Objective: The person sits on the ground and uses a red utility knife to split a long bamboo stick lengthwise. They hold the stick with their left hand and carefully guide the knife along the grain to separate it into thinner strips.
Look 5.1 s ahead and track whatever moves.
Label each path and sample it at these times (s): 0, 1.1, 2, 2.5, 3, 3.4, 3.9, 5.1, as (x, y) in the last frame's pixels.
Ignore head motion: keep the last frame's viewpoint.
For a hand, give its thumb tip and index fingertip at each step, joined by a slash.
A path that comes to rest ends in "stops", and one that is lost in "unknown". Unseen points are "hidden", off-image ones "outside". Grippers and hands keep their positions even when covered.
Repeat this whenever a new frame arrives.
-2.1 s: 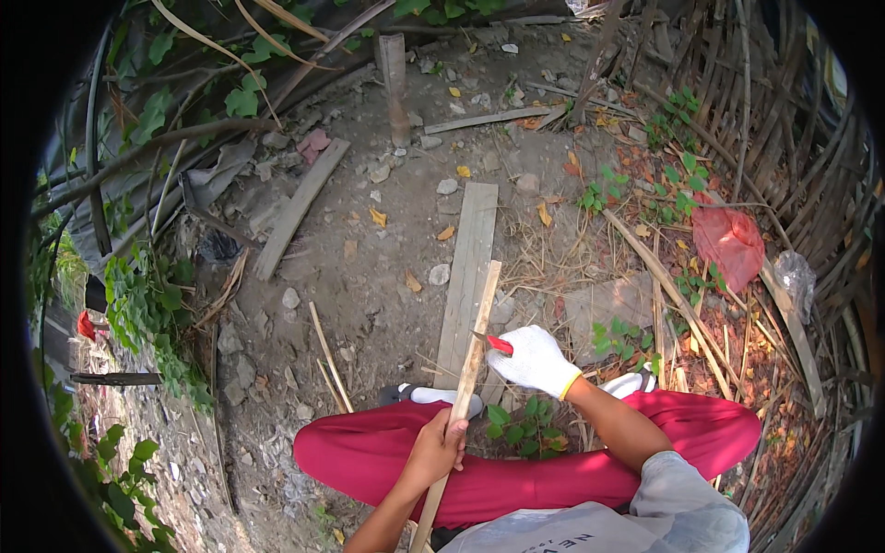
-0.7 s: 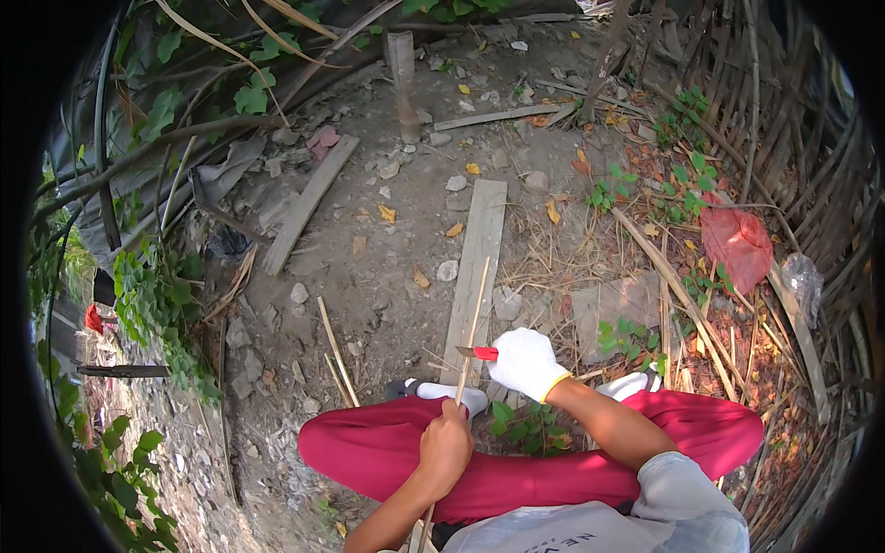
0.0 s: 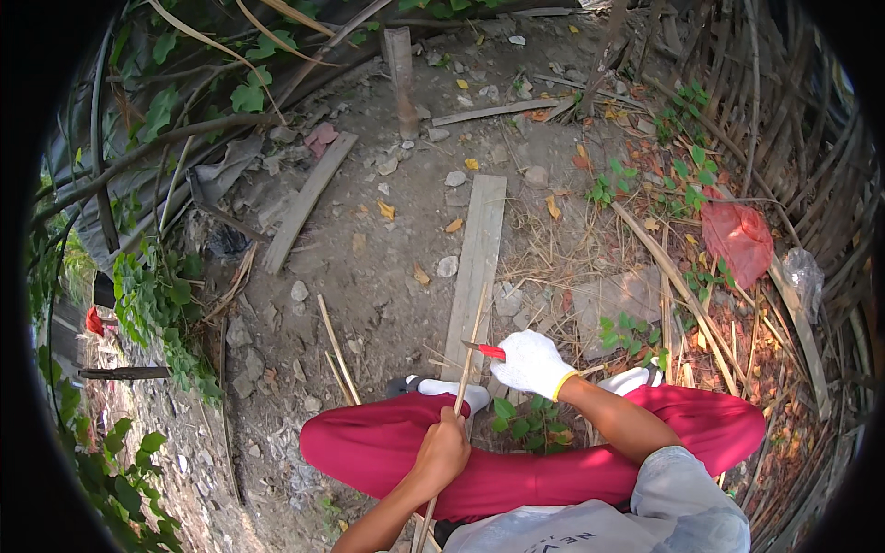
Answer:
long bamboo strip: (456, 411) (452, 415) (458, 392) (400, 389) (375, 402) (399, 397) (323, 174) (454, 332)
red utility knife: (494, 353) (553, 306) (530, 321) (549, 314) (577, 312) (591, 311) (605, 295) (634, 331)
left hand: (462, 419)/(453, 425) (459, 426)/(459, 437) (462, 410)/(468, 421) (395, 437)/(381, 413) (363, 392)/(372, 373) (391, 387)/(399, 367) (330, 275)/(301, 235) (254, 324)/(280, 301)
right hand: (497, 366)/(510, 365) (546, 319)/(562, 321) (499, 334)/(513, 349) (517, 324)/(514, 334) (553, 307)/(549, 325) (555, 309)/(540, 301) (575, 308)/(571, 294) (622, 314)/(612, 317)

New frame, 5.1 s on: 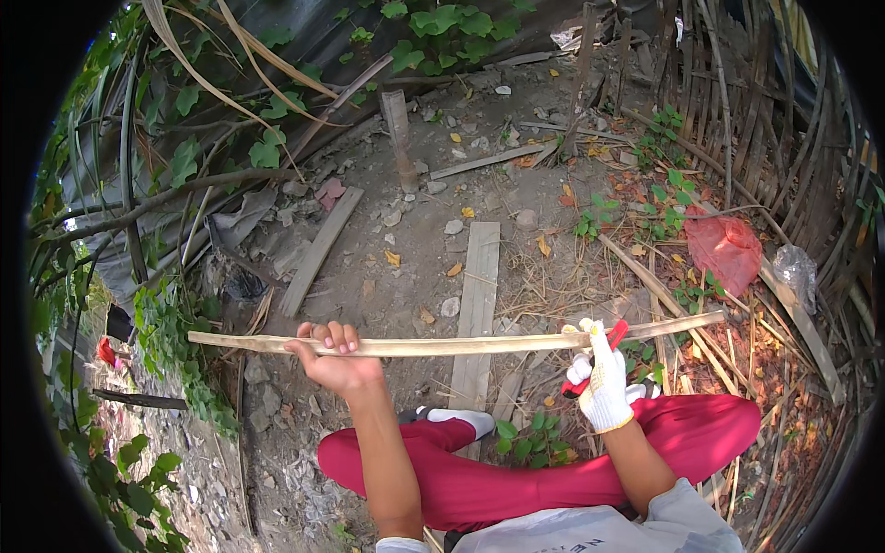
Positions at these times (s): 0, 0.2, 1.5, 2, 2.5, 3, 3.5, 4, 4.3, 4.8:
long bamboo strip: (449, 347) (485, 337) (536, 332) (545, 315) (500, 351) (485, 366) (488, 374) (494, 404) (526, 406) (479, 388)
red utility knife: (611, 340) (642, 333) (615, 326) (624, 310) (545, 342) (545, 351) (513, 360) (524, 347) (603, 274) (586, 294)
left hand: (283, 343)/(306, 324) (336, 332)/(366, 318) (340, 368)/(356, 374) (425, 421)/(401, 391) (479, 389)/(466, 342) (493, 394)/(484, 407) (502, 391)/(493, 410) (499, 432)/(496, 435) (518, 445)/(510, 449) (478, 421)/(476, 436)
right hand: (599, 327)/(591, 330) (626, 314)/(620, 320) (587, 316)/(576, 308) (599, 298)/(587, 295) (510, 341)/(501, 342) (529, 354)/(542, 359) (516, 364)/(530, 367) (540, 349)/(546, 349) (615, 276)/(620, 278) (571, 301)/(593, 309)

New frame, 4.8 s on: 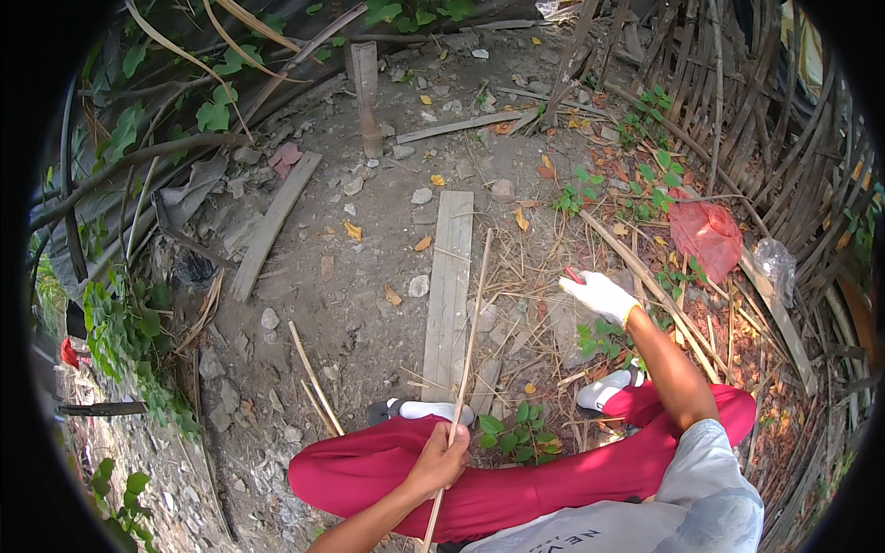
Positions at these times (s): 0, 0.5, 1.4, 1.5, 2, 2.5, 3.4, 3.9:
long bamboo strip: (463, 387) (465, 365) (360, 335) (362, 331) (407, 315) (505, 267) (480, 322) (514, 377)
red utility knife: (575, 276) (525, 333) (511, 362) (497, 376) (448, 388) (543, 267) (495, 376) (570, 261)
left hand: (465, 425)/(462, 440) (458, 381)/(475, 399) (349, 260)/(391, 272) (354, 249)/(398, 259) (395, 233)/(443, 241) (427, 478)/(360, 425) (480, 433)/(472, 439) (480, 529)/(464, 537)
right hand: (561, 285)/(580, 293) (530, 325)/(518, 342) (502, 365)/(490, 365) (484, 381)/(476, 383) (415, 408)/(408, 400) (496, 266)/(505, 276) (512, 380)/(520, 377) (583, 266)/(588, 267)

